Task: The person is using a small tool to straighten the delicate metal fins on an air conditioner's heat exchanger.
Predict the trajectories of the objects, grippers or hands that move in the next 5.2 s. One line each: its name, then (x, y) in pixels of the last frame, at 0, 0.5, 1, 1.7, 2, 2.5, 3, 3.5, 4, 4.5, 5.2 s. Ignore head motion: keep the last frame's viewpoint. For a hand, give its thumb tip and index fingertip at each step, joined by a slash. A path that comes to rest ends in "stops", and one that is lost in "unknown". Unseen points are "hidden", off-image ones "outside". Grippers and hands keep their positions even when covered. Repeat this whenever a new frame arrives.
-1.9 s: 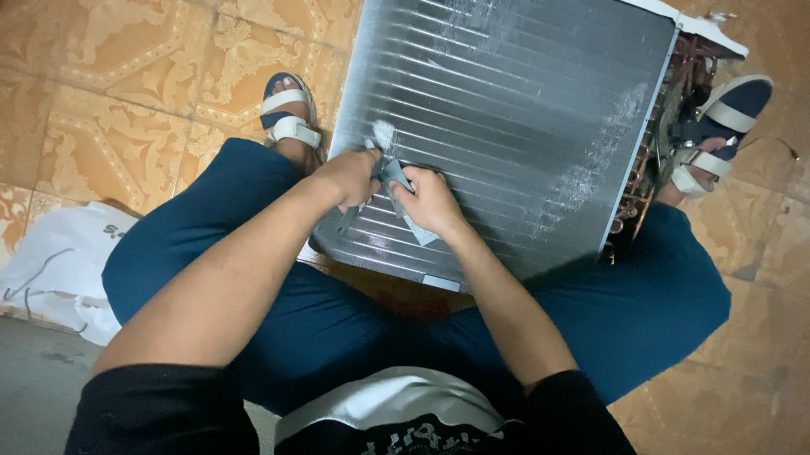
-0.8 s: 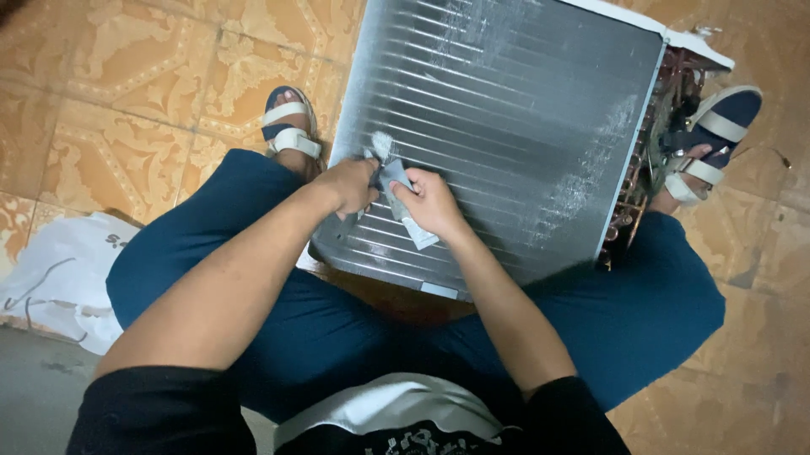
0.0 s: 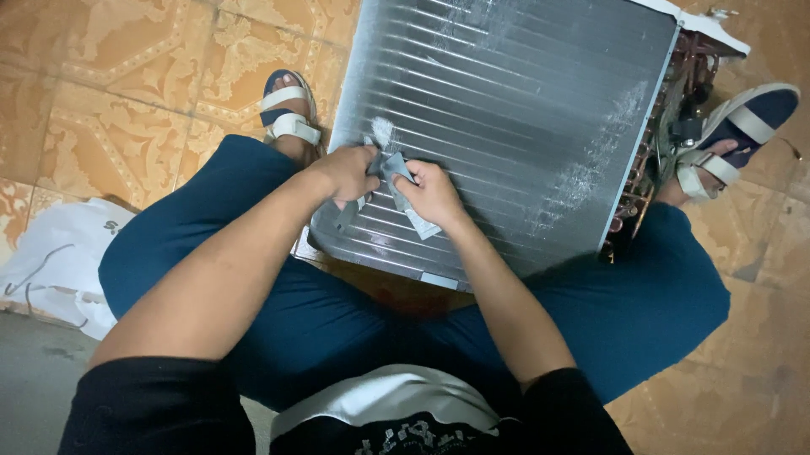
narrow gray metal blade: (359, 188) (362, 189) (359, 189) (361, 189) (362, 190) (360, 186) (360, 189) (360, 189) (360, 189) (338, 142) (358, 173)
left hand: (372, 183)/(369, 154) (372, 181)/(372, 157) (373, 183)/(370, 158) (372, 184)/(370, 161) (373, 183)/(372, 164) (369, 179)/(368, 157) (371, 183)/(370, 159) (372, 182)/(370, 157) (369, 183)/(369, 158) (336, 137)/(344, 119) (362, 173)/(366, 150)
right hand: (392, 181)/(400, 193) (392, 182)/(401, 194) (392, 184)/(405, 196) (393, 183)/(404, 194) (393, 183)/(404, 194) (393, 167)/(393, 175) (394, 181)/(404, 193) (391, 186)/(400, 197) (396, 183)/(403, 193) (404, 175)/(405, 182) (395, 174)/(396, 181)

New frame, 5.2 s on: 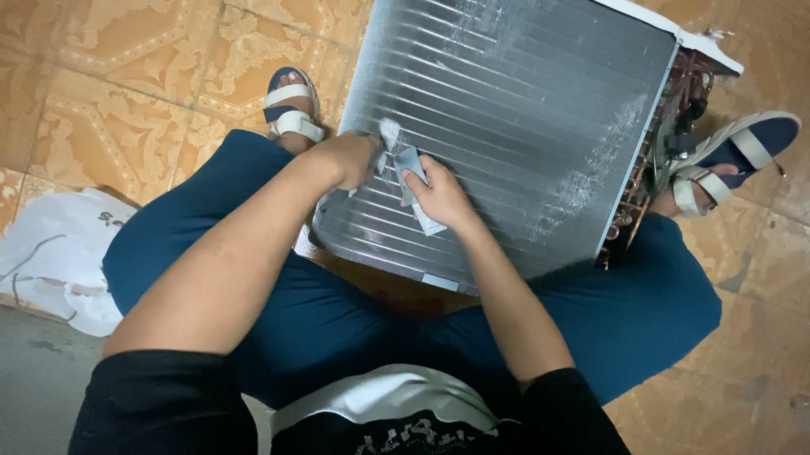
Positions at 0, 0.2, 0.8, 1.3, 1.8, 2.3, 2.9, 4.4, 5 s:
wide flat gray metal strip: (419, 191) (416, 192) (413, 190) (413, 190) (413, 193) (414, 193) (412, 194) stops

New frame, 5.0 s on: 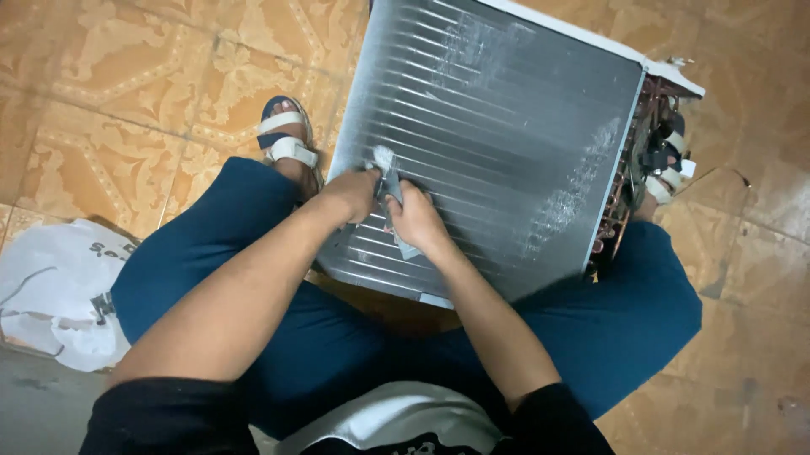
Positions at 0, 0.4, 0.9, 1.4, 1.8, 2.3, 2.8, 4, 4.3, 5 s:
wide flat gray metal strip: (400, 214) (441, 203) (436, 199) (437, 204) (484, 225) (446, 219) (411, 216) (400, 224) stops
left hand: (373, 202)/(373, 175) (354, 211)/(366, 184) (336, 165)/(343, 151) (336, 171)/(341, 155) (320, 194)/(328, 157) (332, 222)/(338, 205) (342, 207)/(355, 178) (342, 215)/(361, 183) stops
right hand: (388, 202)/(396, 200) (435, 183)/(433, 182) (420, 186)/(425, 181) (421, 195)/(424, 188) (473, 228)/(472, 212) (440, 225)/(440, 203) (407, 214)/(415, 211) (395, 220)/(396, 217) (395, 219)/(397, 217) (380, 221)/(390, 220)

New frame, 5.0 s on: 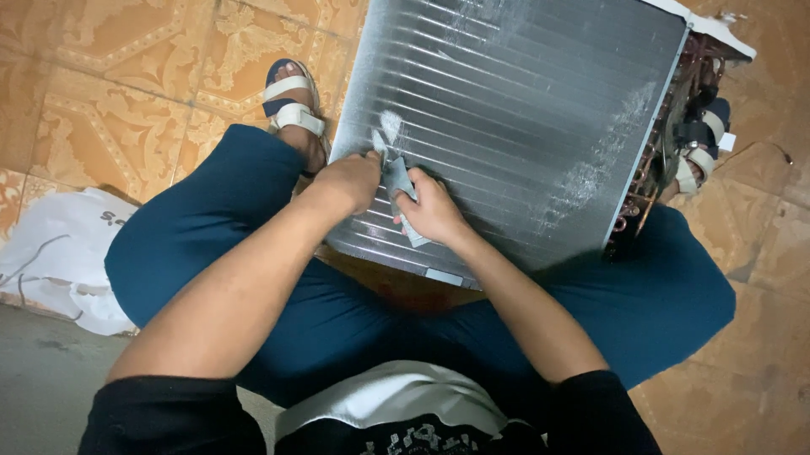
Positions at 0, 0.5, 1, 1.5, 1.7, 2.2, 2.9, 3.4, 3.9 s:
wide flat gray metal strip: (406, 202) (407, 198) (418, 185) (412, 193) (413, 193) (414, 196) (406, 200) (422, 186) (410, 199)
left hand: (353, 193)/(369, 157) (355, 192)/(367, 158) (358, 189)/(374, 156) (362, 181)/(375, 154) (364, 182)/(373, 159) (373, 186)/(373, 174) stops
right hand: (388, 196)/(399, 195) (398, 190)/(395, 183) (412, 173)/(410, 168) (405, 185)/(403, 181) (405, 186)/(403, 182) (406, 188)/(404, 184) (397, 189)/(395, 187) (414, 174)/(412, 169) (400, 191)/(399, 188)

